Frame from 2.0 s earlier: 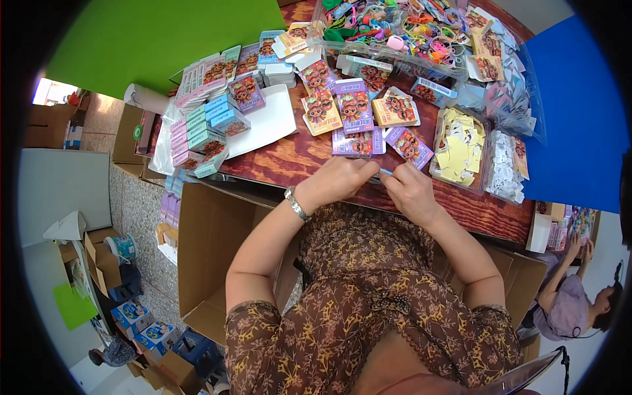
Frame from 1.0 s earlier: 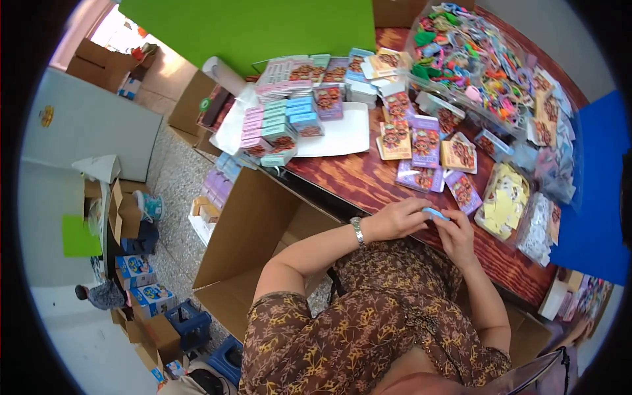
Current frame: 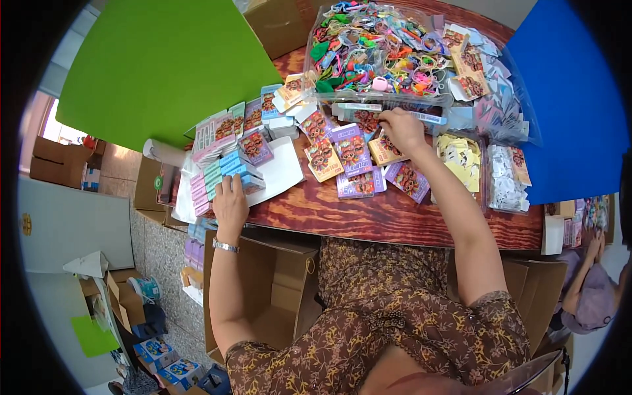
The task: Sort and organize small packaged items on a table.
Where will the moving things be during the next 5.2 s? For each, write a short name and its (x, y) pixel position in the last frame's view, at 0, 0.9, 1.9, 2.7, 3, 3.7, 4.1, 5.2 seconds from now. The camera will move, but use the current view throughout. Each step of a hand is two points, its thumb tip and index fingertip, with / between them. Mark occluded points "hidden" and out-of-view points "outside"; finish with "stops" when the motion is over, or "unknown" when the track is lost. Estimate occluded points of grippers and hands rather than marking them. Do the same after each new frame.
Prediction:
small blue printed box: (429, 118) (397, 124) (395, 206) (390, 207) (394, 204) (387, 204) (387, 205) (392, 199)
small yellow card: hidden hidden hidden hidden hidden (450, 182) (502, 185) hidden
left hand: (237, 190)/(236, 175) (388, 187)/(391, 160) (403, 219)/(389, 189) (404, 216)/(387, 191) (406, 216)/(384, 188) (403, 216)/(384, 188) (402, 217)/(385, 186) (402, 210)/(378, 186)
right hand: (383, 124)/(383, 117) (413, 132)/(404, 121) (476, 103)/(475, 100) (405, 205)/(400, 198) (453, 179)/(458, 170) (449, 185)/(452, 180) (500, 189)/(505, 182) (403, 192)/(400, 181)

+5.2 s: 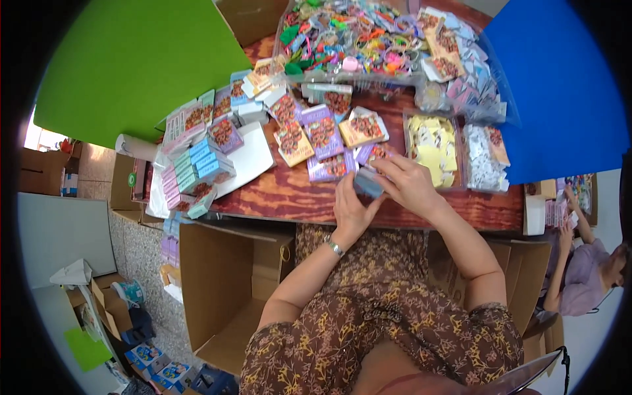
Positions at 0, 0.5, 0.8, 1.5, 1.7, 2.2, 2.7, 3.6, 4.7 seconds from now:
small blue printed box: (367, 184) (370, 190) (371, 190) (366, 191) (368, 189) (369, 185) (367, 190) (363, 194) (359, 195)
pink trinket in clear bag: hidden (390, 60) (400, 45) (365, 183) (368, 181) hidden hidden hidden hidden
left hand: (379, 194)/(352, 169) (378, 203)/(356, 176) (380, 204)/(356, 177) (379, 198)/(354, 172) (380, 198)/(354, 173) (378, 199)/(352, 173) (376, 200)/(351, 181) (362, 205)/(354, 192) (352, 203)/(352, 191)
right hand: (378, 175)/(376, 163) (391, 67)/(392, 61) (401, 44)/(403, 48) (369, 181)/(367, 175) (372, 177)/(370, 168) (384, 197)/(376, 185) (377, 197)/(383, 185) (370, 195)/(366, 187) (370, 204)/(358, 195)

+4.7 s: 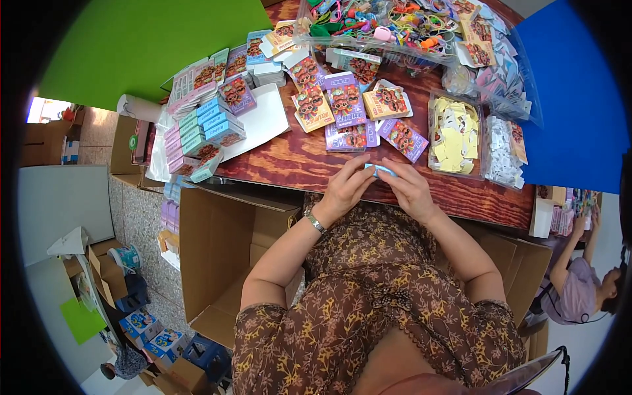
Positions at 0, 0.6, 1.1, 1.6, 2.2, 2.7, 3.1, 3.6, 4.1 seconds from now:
small blue printed box: (379, 171) (268, 146) (228, 132) (228, 138) stops
small blue printed box: (357, 65) (357, 65) (357, 65) (357, 65) (359, 66) (410, 85) (400, 136) (413, 163) (391, 165)
small purple printed box: (345, 100) (345, 100) (345, 100) (345, 100) (354, 102) (351, 94) (369, 80) stops
left hand: (371, 178)/(373, 167) (259, 155)/(258, 138) (223, 151)/(219, 132) (260, 145)/(256, 126) (362, 145)/(365, 121) (358, 139)/(353, 116) (400, 151)/(398, 136) (400, 179)/(384, 145) (391, 185)/(369, 147)
right hand: (390, 182)/(379, 171) (377, 179)/(372, 154) (394, 116)/(391, 105) (380, 80)/(381, 63) (366, 88)/(377, 81) (429, 84)/(436, 69) (402, 168)/(401, 164) (405, 177)/(415, 154) (482, 80)/(481, 72)

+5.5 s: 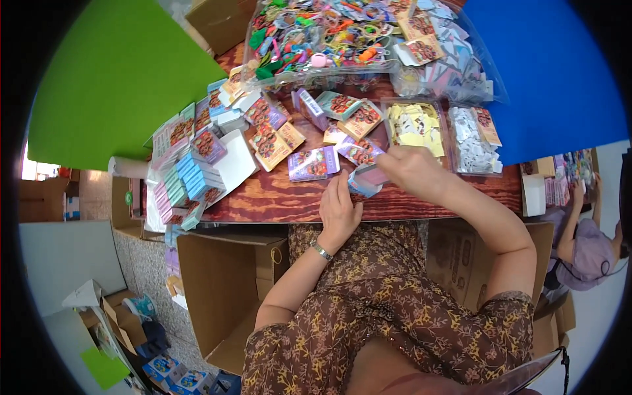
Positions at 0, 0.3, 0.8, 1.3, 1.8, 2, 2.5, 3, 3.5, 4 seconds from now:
pink and grey card packet: (371, 175) (368, 183) (376, 188) (367, 191) (367, 190) (364, 189) (365, 188) (366, 186) (367, 188) hidden
small yellow card: hidden hidden hidden hidden (424, 138) (472, 151) (480, 158) (475, 162) (481, 152) hidden
right hand: (386, 170)/(387, 164) (380, 177)/(379, 171) (373, 184)/(377, 171) (405, 146)/(418, 135) (424, 133)/(426, 129) (472, 140)/(475, 137) (478, 150)/(482, 150) (473, 156)/(475, 153) (480, 143)/(480, 146) (372, 174)/(372, 171)

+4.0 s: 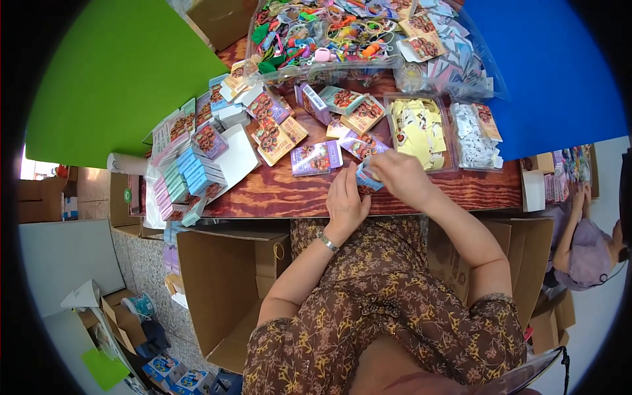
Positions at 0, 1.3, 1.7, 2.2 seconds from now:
small blue printed box: (368, 177) (355, 182) (351, 169) (340, 179)
pink and grey card packet: hidden (356, 178) (352, 164) hidden
small trinket in clear bag: hidden (376, 7) (348, 112) (338, 169)
left hand: (366, 196)/(352, 163) (358, 201)/(336, 169) (356, 187)/(329, 160) (357, 191)/(319, 165)
right hand: (376, 171)/(376, 168) (376, 11)/(389, 10) (352, 103)/(357, 101) (347, 173)/(342, 161)

